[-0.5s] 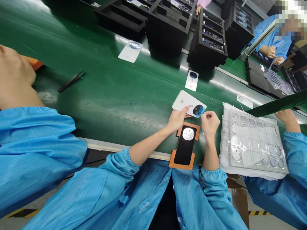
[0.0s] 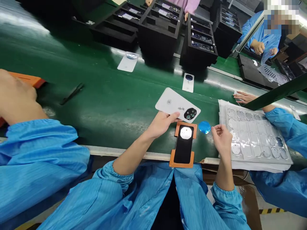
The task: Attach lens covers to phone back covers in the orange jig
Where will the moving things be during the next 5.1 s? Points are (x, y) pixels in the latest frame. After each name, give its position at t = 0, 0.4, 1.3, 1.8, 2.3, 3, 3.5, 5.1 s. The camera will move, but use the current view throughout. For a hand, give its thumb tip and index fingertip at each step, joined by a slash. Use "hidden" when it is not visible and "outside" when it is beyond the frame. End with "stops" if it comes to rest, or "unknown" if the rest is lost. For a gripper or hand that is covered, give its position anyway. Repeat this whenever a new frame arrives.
white phone back cover: (177, 105) (185, 144) (184, 145) (200, 143) (205, 137) (217, 105) (219, 86) (230, 88)
white phone back cover: (189, 82) (189, 82) (189, 82) (189, 82) (189, 82) (189, 82) (189, 82) (171, 99)
round lens cover: (186, 132) hidden hidden hidden hidden (205, 104) hidden hidden
left hand: (180, 113)/(184, 111) (178, 143)/(189, 138) (175, 148)/(182, 141) (182, 146)/(183, 128) (198, 142)/(202, 141) (194, 112)/(192, 114) (185, 106)/(185, 110) (184, 104)/(181, 102)
right hand: (211, 129)/(211, 130) (194, 142)/(187, 136) (192, 150)/(186, 138) (200, 145)/(199, 142) (203, 139)/(205, 135) (204, 105)/(207, 103) (199, 91)/(209, 86) (271, 140)/(273, 143)

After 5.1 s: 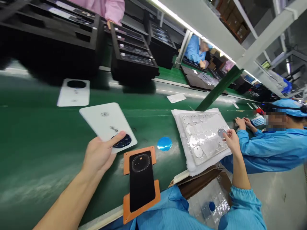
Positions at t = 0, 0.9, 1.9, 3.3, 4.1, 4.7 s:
white phone back cover: (108, 127) (104, 125) (136, 140) (124, 156) (141, 182) (143, 184)
round lens cover: (222, 133) (137, 163) (138, 164) (138, 164) hidden hidden
left hand: (127, 130)/(123, 128) (118, 128)/(126, 126) (141, 143)/(145, 131) (122, 162)/(133, 150) (132, 181)/(140, 168) (131, 189)/(141, 174)
right hand: (221, 132)/(224, 133) (141, 171)/(137, 167) (144, 133)/(143, 134) (170, 150)/(170, 147) (153, 171)/(142, 164) (157, 180)/(146, 167)

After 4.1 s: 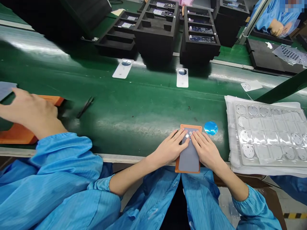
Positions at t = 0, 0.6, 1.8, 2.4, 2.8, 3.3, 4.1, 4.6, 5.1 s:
white phone back cover: (189, 150) (189, 153) (216, 143) (234, 72) (231, 81) stops
white phone back cover: (182, 78) (182, 78) (182, 78) (182, 78) (182, 78) (166, 80) hidden (181, 95) (186, 96)
left hand: (182, 146)/(189, 139) (181, 151)/(188, 144) (203, 149)/(208, 151) (198, 112)/(194, 106) (198, 136)/(193, 129) (197, 125)/(194, 122) (183, 104)/(182, 91) (182, 104)/(179, 99) (184, 100)/(182, 98)
right hand: (197, 146)/(190, 137) (199, 155)/(192, 141) (214, 143)/(216, 141) (216, 80)/(217, 82) (193, 85)/(205, 78) unknown

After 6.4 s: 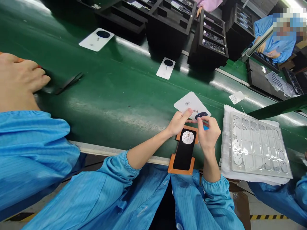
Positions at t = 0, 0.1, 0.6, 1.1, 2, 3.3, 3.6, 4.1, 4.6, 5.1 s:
white phone back cover: (192, 106) (193, 109) (193, 111) (199, 117) (190, 150) (184, 153) (184, 153) (186, 152) (212, 145) (219, 117)
round lens cover: (188, 137) (188, 137) (188, 137) (188, 137) hidden hidden hidden hidden hidden (208, 123)
left hand: (193, 109)/(199, 113) (194, 112)/(201, 114) (195, 114)/(202, 112) (199, 122)/(205, 114) (186, 148)/(196, 143) (177, 150)/(186, 141) (175, 151)/(185, 143) (178, 157)/(188, 141) (206, 150)/(209, 151) (203, 127)/(198, 126)
right hand: (201, 120)/(199, 120) (201, 116)/(200, 118) (202, 116)/(200, 118) (203, 116)/(200, 117) (209, 147)/(208, 142) (192, 150)/(188, 138) (194, 154)/(189, 141) (197, 158)/(190, 147) (213, 145)/(204, 139) (208, 122)/(211, 119)

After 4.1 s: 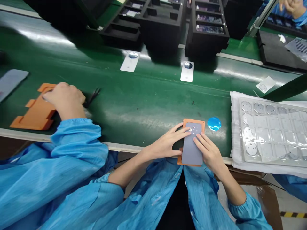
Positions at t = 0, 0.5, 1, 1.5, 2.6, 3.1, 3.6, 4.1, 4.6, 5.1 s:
white phone back cover: (193, 144) (218, 135) (224, 105) (237, 66) stops
white phone back cover: (187, 72) (187, 72) (187, 72) (187, 72) (195, 106) (182, 89) (174, 88) (178, 91) (177, 91) (188, 99)
left hand: (184, 149)/(191, 133) (205, 140)/(209, 140) (202, 117)/(198, 117) (192, 101)/(192, 106) (192, 107)/(196, 105) (188, 98)/(184, 95) (183, 93)/(181, 91) (188, 99)/(186, 99) (181, 91)/(189, 97) (189, 102)/(199, 103)
right hand: (202, 149)/(194, 139) (218, 135)/(207, 129) (208, 111)/(212, 108) (199, 78)/(205, 75) (212, 108)/(207, 105) outside unknown

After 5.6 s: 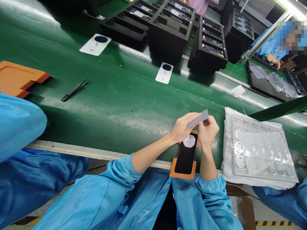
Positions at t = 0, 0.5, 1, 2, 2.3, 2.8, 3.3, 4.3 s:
white phone back cover: (198, 119) (181, 100) (195, 155) (188, 154) (188, 155) (187, 157) (195, 161) (218, 146)
round lens cover: (189, 141) (189, 141) hidden hidden hidden hidden hidden (199, 142)
left hand: (198, 123)/(204, 116) (181, 98)/(185, 103) (187, 150)/(198, 147) (180, 150)/(188, 145) (180, 152)/(188, 146) (178, 157)/(187, 151) (183, 161)/(190, 143) (198, 145)/(193, 142)
right hand: (201, 117)/(199, 119) (215, 133)/(213, 134) (206, 154)/(203, 144) (198, 154)/(192, 147) (196, 155)/(189, 147) (194, 163)/(189, 152) (200, 163)/(194, 155) (201, 151)/(203, 143)

